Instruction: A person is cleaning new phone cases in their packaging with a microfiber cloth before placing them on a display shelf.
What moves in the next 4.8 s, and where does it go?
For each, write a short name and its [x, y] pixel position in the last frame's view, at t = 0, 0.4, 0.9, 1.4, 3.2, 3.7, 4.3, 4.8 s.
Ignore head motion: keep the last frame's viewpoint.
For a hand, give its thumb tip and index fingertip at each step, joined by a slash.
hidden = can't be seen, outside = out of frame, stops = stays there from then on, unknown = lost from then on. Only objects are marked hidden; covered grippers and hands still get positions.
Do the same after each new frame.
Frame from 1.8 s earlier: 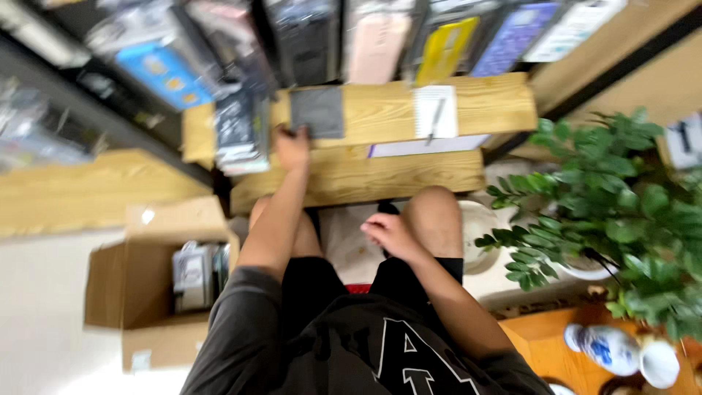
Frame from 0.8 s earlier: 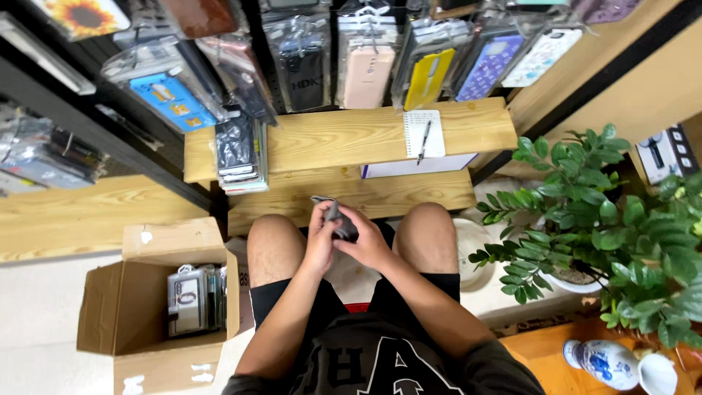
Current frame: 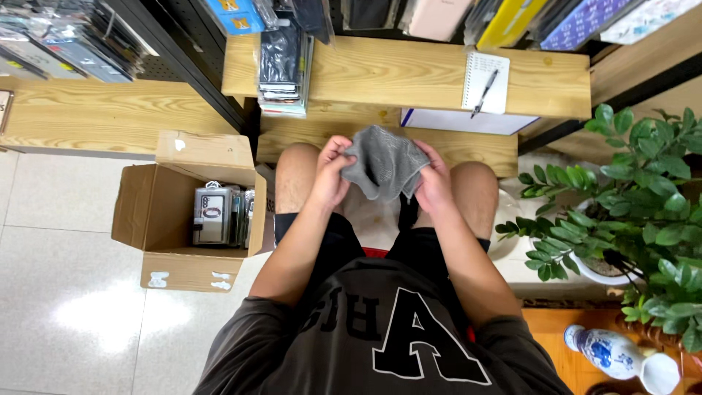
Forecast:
gray microfiber cloth: [383, 161] [393, 183] [386, 203] [354, 234] hidden hidden [410, 111] [390, 164]
left hand: [355, 159]/[348, 146] [337, 156]/[338, 150] [359, 180]/[358, 180] [306, 182]/[351, 183] unknown
right hand: [412, 157]/[415, 144] [424, 161]/[420, 147] [409, 175]/[404, 160] [431, 189]/[388, 192] unknown

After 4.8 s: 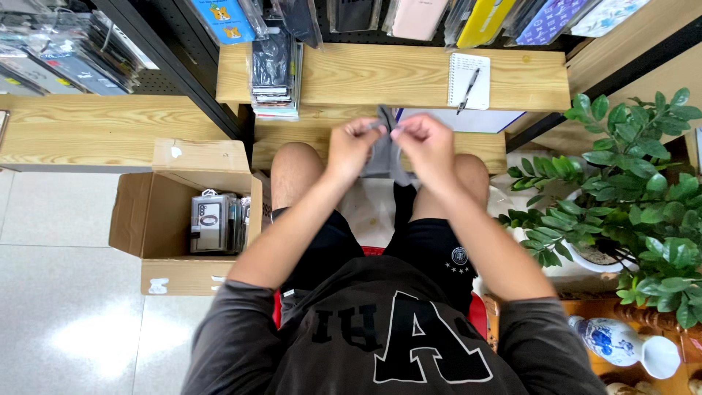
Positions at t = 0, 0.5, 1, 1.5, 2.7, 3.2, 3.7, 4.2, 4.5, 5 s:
gray microfiber cloth: [384, 148] [386, 143] [368, 170] [373, 181] [392, 179] [387, 181] [408, 173] [390, 106] [378, 142] [395, 189]
black phone case in clear bag: [270, 63] [270, 63] [270, 63] [270, 63] [259, 82] [287, 110] [356, 140] [373, 161] [370, 125] [345, 128]
left hand: [381, 130]/[381, 122] [380, 164]/[382, 144] [351, 158]/[346, 146] [341, 143]/[336, 146] [256, 113]/[254, 119] [309, 162]/[300, 140] [350, 184]/[345, 141] [361, 184]/[375, 143] [326, 153]/[366, 129] [332, 139]/[332, 111]
right hand: [393, 131]/[400, 124] [390, 166]/[385, 146] [390, 173]/[390, 160] [393, 157]/[391, 162] [406, 156]/[401, 165] [397, 156]/[395, 166] [421, 164]/[417, 163] [361, 163]/[360, 128] [350, 195]/[345, 167] [415, 177]/[415, 177]

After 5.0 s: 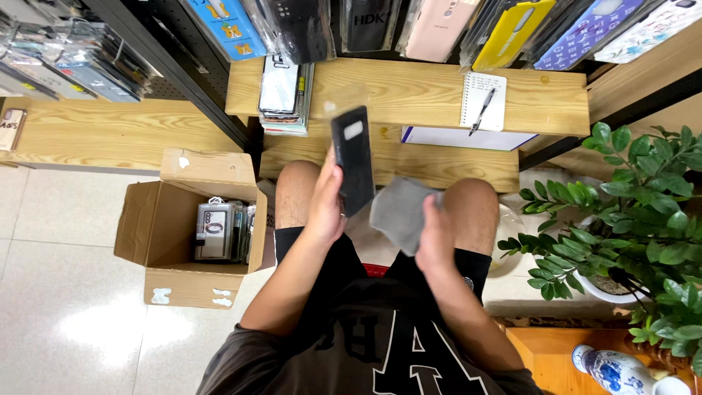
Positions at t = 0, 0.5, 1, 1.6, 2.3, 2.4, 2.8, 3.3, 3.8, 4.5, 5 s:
gray microfiber cloth: [401, 213] [392, 170] [384, 182] [376, 234] [391, 175] [394, 179] [375, 227] [380, 173] [365, 218] [380, 192] [393, 190]
black phone case in clear bag: [352, 160] [392, 221] [375, 199] [358, 186] [367, 225] [365, 208] [345, 182] [364, 225] [355, 187] [368, 205] [377, 218]
left hand: [339, 166]/[340, 136] [347, 198]/[385, 175] [328, 184]/[383, 161] [358, 189]/[337, 136] [369, 228]/[372, 168] [373, 218]/[373, 165] [339, 173]/[335, 127] [332, 178]/[373, 163] [346, 169]/[361, 144] [381, 210]/[389, 189] [378, 219]/[389, 195]
right hand: [423, 203]/[423, 200] [396, 221]/[380, 169] [355, 232]/[358, 186] [386, 249]/[378, 222] [370, 217]/[382, 170] [375, 218]/[389, 178] [381, 228]/[379, 201] [357, 215]/[354, 184] [342, 257]/[332, 235] [372, 237]/[363, 202] [405, 196]/[390, 166]

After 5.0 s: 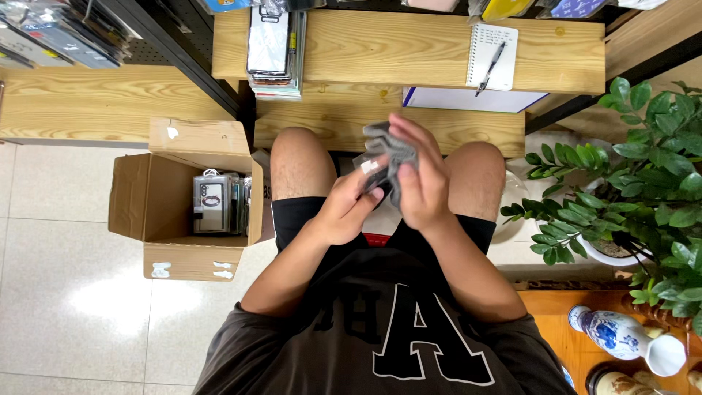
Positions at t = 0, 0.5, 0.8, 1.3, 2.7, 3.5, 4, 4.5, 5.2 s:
gray microfiber cloth: [393, 156] [388, 152] [392, 151] [416, 172] [412, 172] [401, 186] [401, 157] [417, 175] [387, 172]
black phone case in clear bag: [375, 187] [374, 192] [373, 196] [367, 161] [355, 145] [356, 146] [367, 137] [357, 143] [388, 175]
left hand: [377, 188]/[388, 161] [380, 182]/[392, 164] [380, 188]/[384, 154] [349, 144]/[334, 127] [356, 163]/[344, 147] [357, 167]/[349, 155] [333, 156]/[344, 137] [353, 177]/[347, 131] [324, 182]/[379, 168]
right hand: [405, 162]/[389, 130] [361, 190]/[349, 152] [401, 159]/[391, 125] [430, 153]/[413, 131] [418, 162]/[425, 133] [409, 161]/[404, 152] [396, 169]/[400, 148] [440, 182]/[445, 153] [353, 220]/[352, 168]

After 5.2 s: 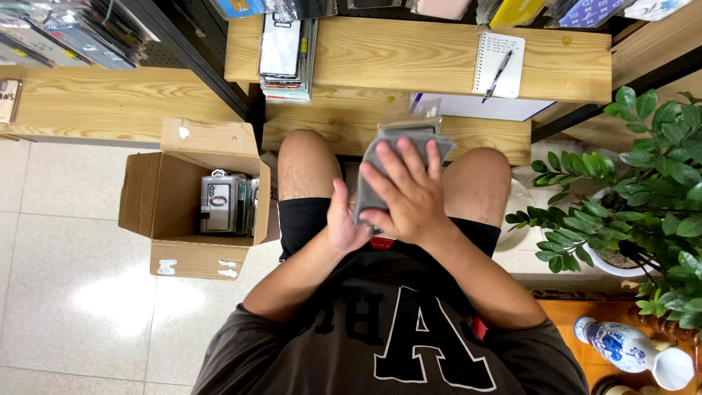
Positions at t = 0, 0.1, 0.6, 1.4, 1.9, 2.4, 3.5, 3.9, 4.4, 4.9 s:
gray microfiber cloth: [395, 170] [399, 157] [444, 137] [393, 162] [450, 142] [393, 163] [404, 164] [446, 162] [401, 176] [410, 160]
black phone case in clear bag: [395, 176] [394, 184] [372, 167] [388, 196] [384, 192] [382, 208] [388, 212] [360, 168] [370, 167] [379, 180]
left hand: [331, 180]/[386, 168] [342, 184]/[391, 169] [360, 179]/[350, 137] [364, 197]/[386, 167] [384, 195]/[380, 146] [384, 196]/[390, 182] [389, 211]/[396, 166] [325, 155]/[320, 116] [332, 165]/[333, 135] [369, 174]/[373, 146]
right hand: [359, 218]/[360, 166] [367, 199]/[372, 147] [470, 138]/[462, 110] [383, 184]/[386, 138] [475, 145]/[471, 112] [383, 180]/[371, 146] [409, 166]/[397, 133] [476, 150]/[456, 142] [413, 175]/[411, 148] [428, 159]/[419, 128]

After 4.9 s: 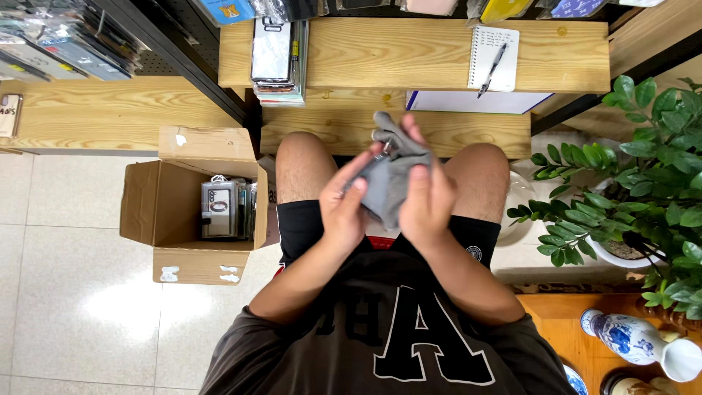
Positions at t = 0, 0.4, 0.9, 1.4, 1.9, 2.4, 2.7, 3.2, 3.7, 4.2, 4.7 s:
gray microfiber cloth: [403, 165] [419, 198] [404, 218] [388, 198] [409, 193] [413, 181] [404, 180] [409, 172] [408, 173] [393, 192] [405, 211]
black phone case in clear bag: [374, 184] [343, 158] [366, 179] [385, 126] [366, 139] [353, 142] [372, 143] [363, 143] [362, 143] [375, 136] [375, 147]
left hand: [363, 180]/[366, 151] [304, 132]/[307, 107] [352, 148]/[358, 109] [349, 160]/[355, 139] [347, 171]/[339, 147] [334, 175]/[356, 165] [357, 181]/[374, 164] [364, 187]/[373, 166] [360, 188]/[370, 169] [354, 180]/[365, 174] [349, 190]/[357, 171]
right hand: [420, 163]/[411, 132] [439, 173]/[415, 161] [400, 182]/[388, 181] [423, 154]/[403, 154] [446, 158]/[434, 164] [422, 165]/[423, 152] [402, 167]/[405, 149] [421, 155]/[417, 141] [423, 153]/[417, 142] [390, 174]/[395, 178] [398, 184]/[398, 187]

